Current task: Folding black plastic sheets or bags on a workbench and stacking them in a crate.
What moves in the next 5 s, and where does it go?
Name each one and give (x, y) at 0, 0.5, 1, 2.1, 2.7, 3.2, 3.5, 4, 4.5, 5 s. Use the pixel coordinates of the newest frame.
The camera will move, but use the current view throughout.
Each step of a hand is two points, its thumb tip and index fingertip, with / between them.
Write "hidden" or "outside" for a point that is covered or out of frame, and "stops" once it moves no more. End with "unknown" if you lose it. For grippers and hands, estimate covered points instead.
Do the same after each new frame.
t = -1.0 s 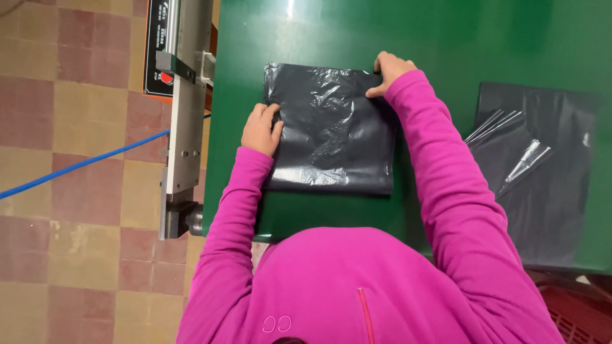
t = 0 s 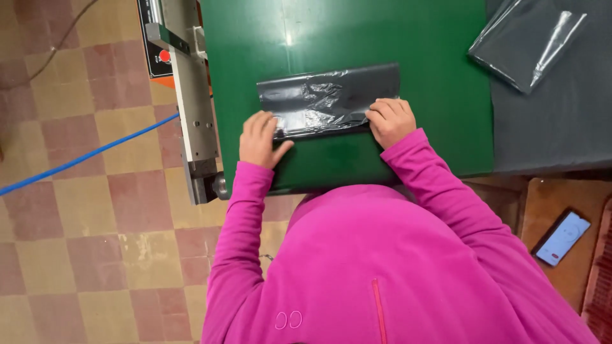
black plastic bag: (328, 100) (348, 100) (359, 96) (489, 41) (484, 41) (406, 59) (377, 54) stops
stack of folded black plastic bags: (526, 40) (526, 40) (526, 40) hidden (542, 42) (495, 57) hidden hidden hidden hidden
black plastic bag: (555, 115) (555, 115) (555, 115) (555, 115) (576, 72) (571, 91) (574, 82) (551, 36) (524, 16) (523, 18)
left hand: (286, 137)/(269, 113) (325, 146)/(319, 145) (345, 85)/(330, 87) (502, 12)/(487, 11) (497, 23)/(475, 18) (469, 79)/(460, 53) (583, 149)/outside (594, 67)/outside outside outside
right hand: (371, 117)/(368, 113) (337, 154)/(329, 145) (381, 116)/(383, 115) (537, 29)/(571, 6) (611, 125)/(600, 131) outside/(603, 141) outside outside outside outside

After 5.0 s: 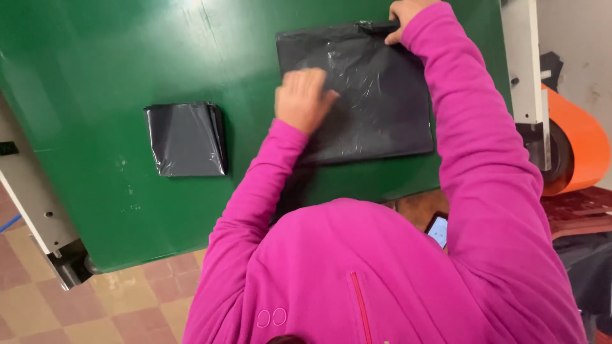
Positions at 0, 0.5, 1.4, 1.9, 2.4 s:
black plastic bag: (359, 93) (351, 128) (402, 137) (402, 136) (342, 102)
left hand: (330, 92)/(318, 70) (256, 122)/(299, 119) (372, 160)/(376, 176) (379, 149)/(365, 146) (285, 169)/(275, 170)
right hand: (387, 41)/(397, 18) (398, 158)/(391, 152) (400, 197)/(394, 185) (418, 178)/(415, 169) (347, 127)/(352, 107)

